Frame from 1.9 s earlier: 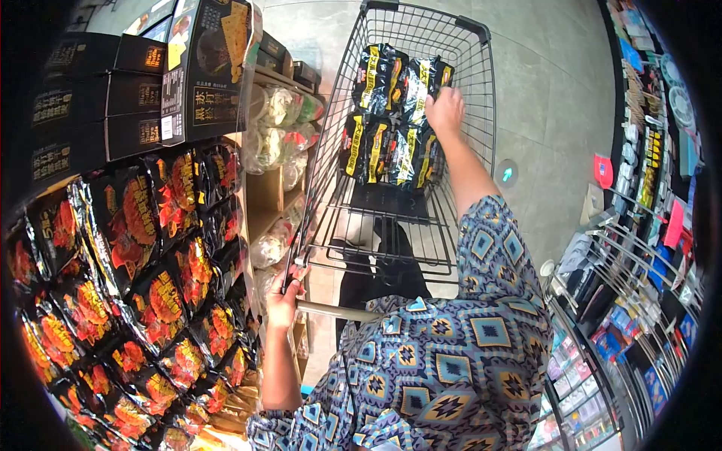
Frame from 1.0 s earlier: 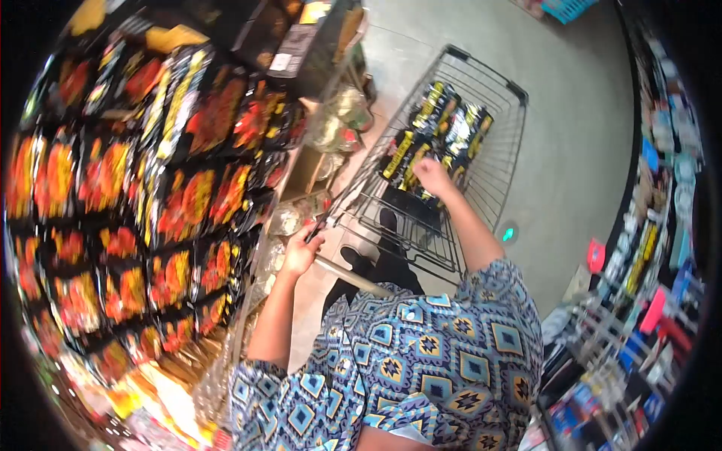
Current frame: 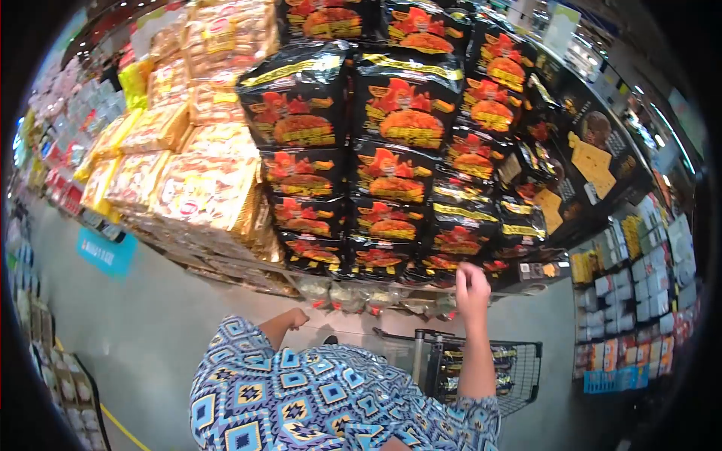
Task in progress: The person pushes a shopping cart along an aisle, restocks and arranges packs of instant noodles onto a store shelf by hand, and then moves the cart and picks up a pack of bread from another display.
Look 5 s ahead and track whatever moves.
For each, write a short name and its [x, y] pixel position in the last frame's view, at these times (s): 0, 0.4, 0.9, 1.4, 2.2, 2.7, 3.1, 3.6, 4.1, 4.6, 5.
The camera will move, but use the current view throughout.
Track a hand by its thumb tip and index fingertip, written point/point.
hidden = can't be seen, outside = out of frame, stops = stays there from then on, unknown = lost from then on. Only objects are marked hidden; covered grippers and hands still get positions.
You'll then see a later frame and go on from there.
black instant noodle multipack: [406, 104] [406, 104] [400, 101] [404, 102] [423, 91] [463, 209] [401, 303] [371, 300] [376, 302] [389, 306] [396, 300]
left hand: [310, 318]/[304, 324] [327, 317]/[325, 321] [301, 339]/[300, 339] [295, 335]/[296, 336] [309, 323]/[308, 332] [375, 282]/[392, 289] [384, 279]/[413, 293] [346, 271]/[377, 278] [358, 275]/[387, 283] [376, 294]/[399, 286] [382, 278]/[406, 283]
right hand: [461, 273]/[464, 268] [483, 137]/[483, 134] [430, 51]/[432, 47] [418, 54]/[425, 55] [459, 37]/[463, 34] [536, 146]/[536, 142] [426, 287]/[421, 281] [390, 297]/[381, 293] [388, 297]/[381, 289] [410, 297]/[410, 289] [430, 270]/[436, 271]

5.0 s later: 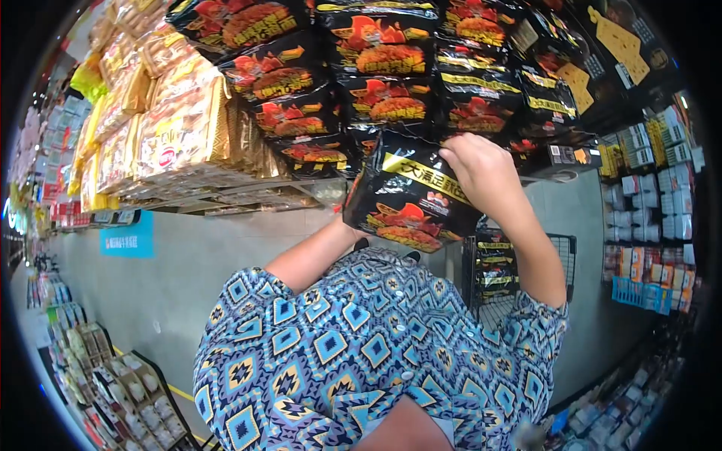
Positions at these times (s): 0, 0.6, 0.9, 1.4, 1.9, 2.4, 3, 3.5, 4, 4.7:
black instant noodle multipack: [412, 194] [409, 189] [406, 194] [466, 159] [521, 49] [504, 36] [500, 40] [512, 46] [505, 51] [507, 53]
left hand: [389, 169]/[421, 172] [396, 169]/[423, 165] [433, 181]/[454, 173] [426, 160]/[449, 165] [472, 95]/[474, 86] [470, 83]/[474, 80] [469, 95]/[476, 90] [451, 54]/[456, 40] [456, 23]/[431, 11] [451, 10]/[435, 5]
right hand: [446, 154]/[455, 153] [435, 167]/[440, 161] [441, 174]/[447, 165] [526, 125]/[526, 121] [552, 14]/[552, 11] outside outside [549, 83]/[556, 77] [521, 78]/[528, 73] [534, 74]/[535, 78]

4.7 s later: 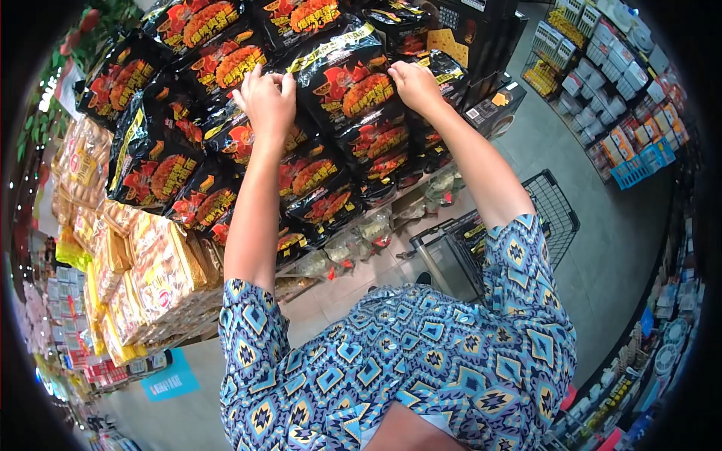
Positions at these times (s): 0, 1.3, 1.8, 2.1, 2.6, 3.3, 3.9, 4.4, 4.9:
left hand: [291, 78]/[281, 80] [349, 155]/[354, 121] [346, 161]/[354, 132] [349, 160]/[353, 131] [327, 75]/[297, 44] [335, 84]/[306, 74] [356, 70]/[331, 51] [398, 228]/[402, 218] [322, 300]/[322, 304]
right hand: [390, 72]/[396, 73] [397, 102]/[405, 90] [389, 140]/[386, 113] [380, 132]/[379, 107] [344, 39]/[339, 19] [344, 47]/[348, 44] [393, 29]/[392, 26] [446, 101]/[456, 87] [434, 116]/[442, 108]

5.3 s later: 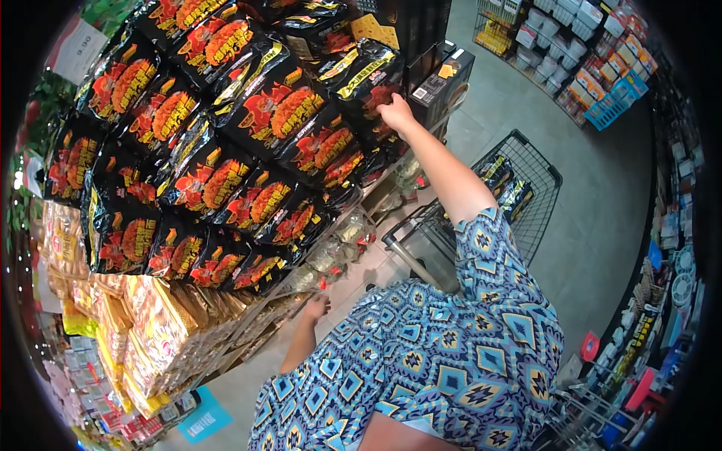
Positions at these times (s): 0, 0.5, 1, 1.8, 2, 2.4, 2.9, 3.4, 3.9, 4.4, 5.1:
metal shopping cart: [499, 201] [499, 201] [486, 210] [498, 191] [502, 184] [501, 190] [512, 184] [507, 189] [509, 184] [510, 186] [495, 194]
left hand: [326, 296]/[328, 297] [329, 305]/[329, 307] [337, 281]/[338, 285] [342, 286]/[343, 289] [342, 285]/[343, 287] [326, 301]/[327, 304] [342, 268]/[343, 273] [331, 301]/[331, 305] [367, 270]/[369, 275] [354, 278]/[354, 284] [363, 304]/[362, 310]
right hand: [380, 107]/[392, 96] [404, 215]/[411, 193] [417, 241]/[419, 228] [436, 229]/[436, 224] [442, 222]/[441, 216] [458, 215]/[459, 201] [476, 209]/[481, 202] [477, 224]/[475, 211] [457, 227]/[457, 217] [454, 219]/[461, 212] [454, 217]/[462, 215]

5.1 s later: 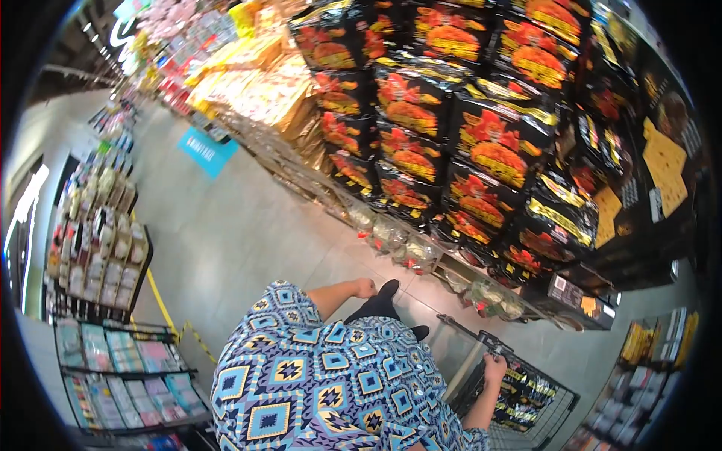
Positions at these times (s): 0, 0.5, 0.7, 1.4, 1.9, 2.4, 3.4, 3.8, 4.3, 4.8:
metal shopping cart: [513, 395] [499, 372] [490, 365] [469, 336] [468, 343] [473, 356] [536, 390] [519, 383] [557, 409] [559, 402]
black instant noodle multipack: [536, 425] [536, 425] [536, 425] [536, 425] [536, 425] [536, 425] [536, 425] [536, 425] [536, 425] [596, 420]
left hand: [378, 293]/[372, 293] [379, 275]/[377, 278] [367, 262]/[365, 266] [359, 266]/[360, 269] [354, 271]/[354, 273] [368, 281]/[367, 283] [398, 283]/[401, 288] [469, 299]/[471, 298] [500, 326]/[499, 319] [500, 328]/[500, 320]
right hand: [486, 355]/[490, 361] [480, 344]/[481, 348] [473, 339]/[476, 344] [462, 326]/[468, 333] [463, 331]/[468, 337] [476, 345]/[480, 346] [519, 370]/[519, 369] [486, 407]/[483, 407] [500, 409]/[495, 410] [543, 412]/[536, 417]

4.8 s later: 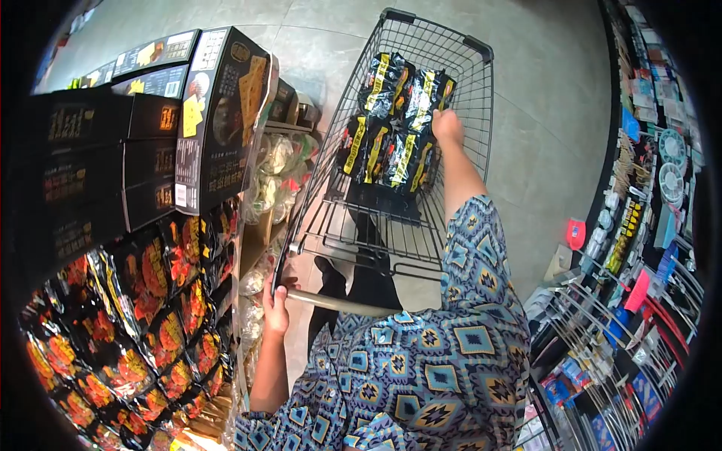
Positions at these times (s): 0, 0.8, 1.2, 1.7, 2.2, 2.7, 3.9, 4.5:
metal shopping cart: [389, 163] [369, 174] [365, 253] [334, 366] stops
black instant noodle multipack: [430, 96] [434, 94] [453, 92] [329, 320] [204, 396] [186, 399] [207, 395] [186, 408]
left hand: [282, 286]/[280, 271] [289, 284]/[286, 270] [291, 277]/[294, 270] [277, 276]/[266, 257] [186, 387]/[194, 385] [178, 401]/[178, 399] [198, 383]/[203, 371] [201, 397]/[198, 381]
right hand: [435, 112]/[443, 117] [444, 103]/[444, 106] [470, 94]/[476, 100] [408, 387]/[447, 364] outside/[171, 445] [159, 445]/[155, 432] [182, 443]/[179, 443] outside

